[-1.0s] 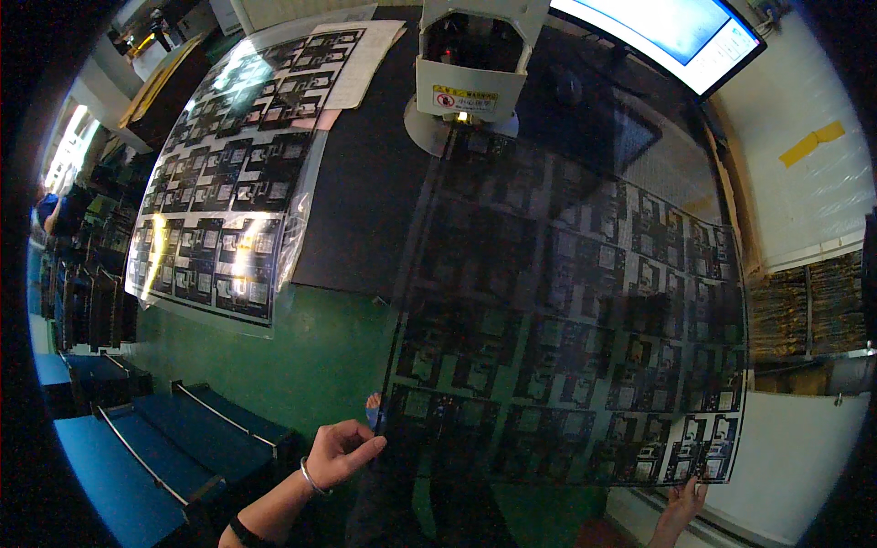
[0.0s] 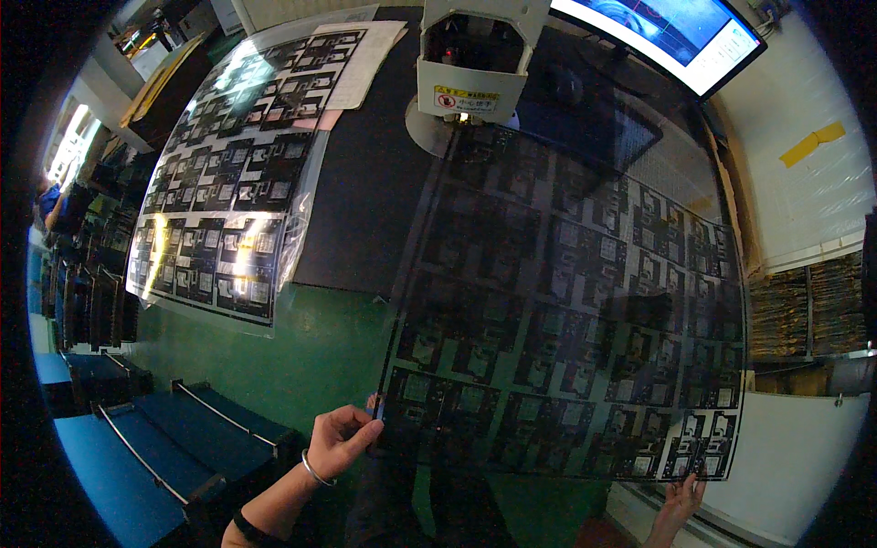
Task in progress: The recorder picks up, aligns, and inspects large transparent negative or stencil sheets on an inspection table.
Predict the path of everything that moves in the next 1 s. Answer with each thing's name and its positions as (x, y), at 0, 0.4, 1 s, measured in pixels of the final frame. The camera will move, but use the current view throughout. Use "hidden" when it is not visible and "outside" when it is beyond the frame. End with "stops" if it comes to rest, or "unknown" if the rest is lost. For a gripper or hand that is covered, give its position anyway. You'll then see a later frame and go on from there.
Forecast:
large dark transparent circuit film sheet: (569, 312) (569, 311) (586, 304)

